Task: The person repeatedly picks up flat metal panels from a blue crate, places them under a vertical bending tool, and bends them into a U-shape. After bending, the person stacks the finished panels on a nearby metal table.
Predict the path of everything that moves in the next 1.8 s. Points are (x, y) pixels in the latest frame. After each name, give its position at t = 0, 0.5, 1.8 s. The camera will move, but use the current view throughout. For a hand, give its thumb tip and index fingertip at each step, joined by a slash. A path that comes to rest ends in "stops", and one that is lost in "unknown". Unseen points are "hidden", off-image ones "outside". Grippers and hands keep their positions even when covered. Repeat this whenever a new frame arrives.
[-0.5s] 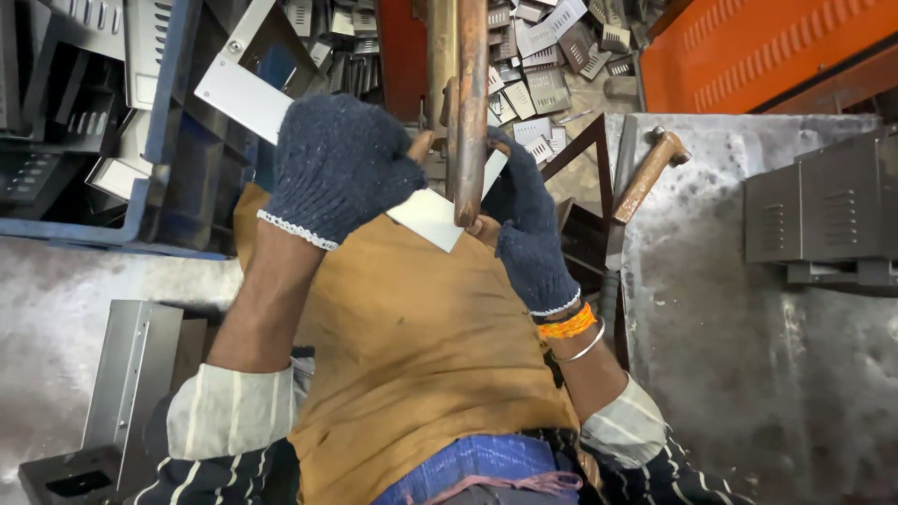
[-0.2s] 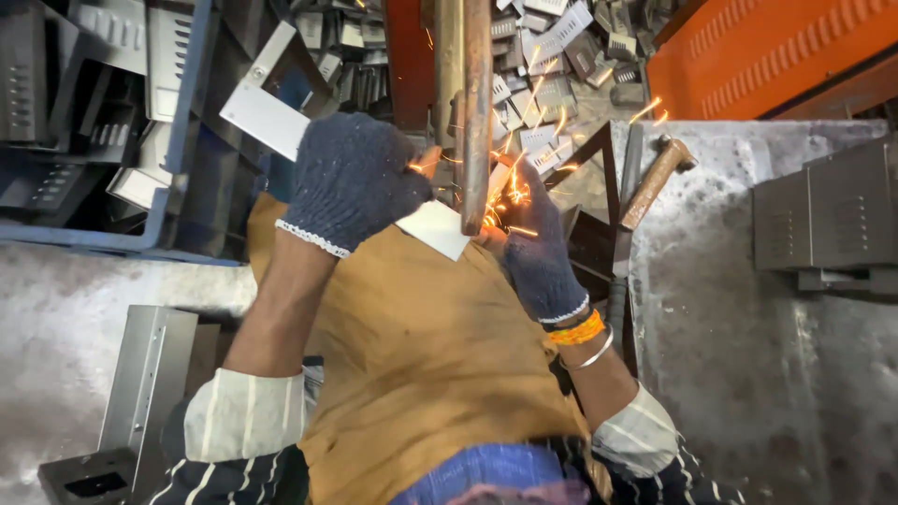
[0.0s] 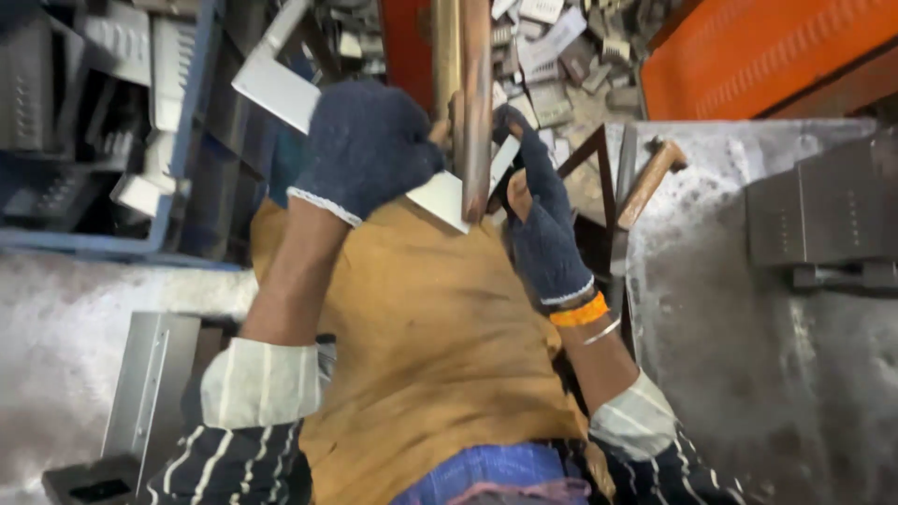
U-shaped light metal panel: (368, 146) (396, 261) (746, 285)
left hand: (441, 148)/(414, 143) (460, 251)/(430, 254) (607, 267)/(610, 256)
right hand: (511, 181)/(514, 132) (552, 188)/(517, 179) (659, 262)/(682, 250)

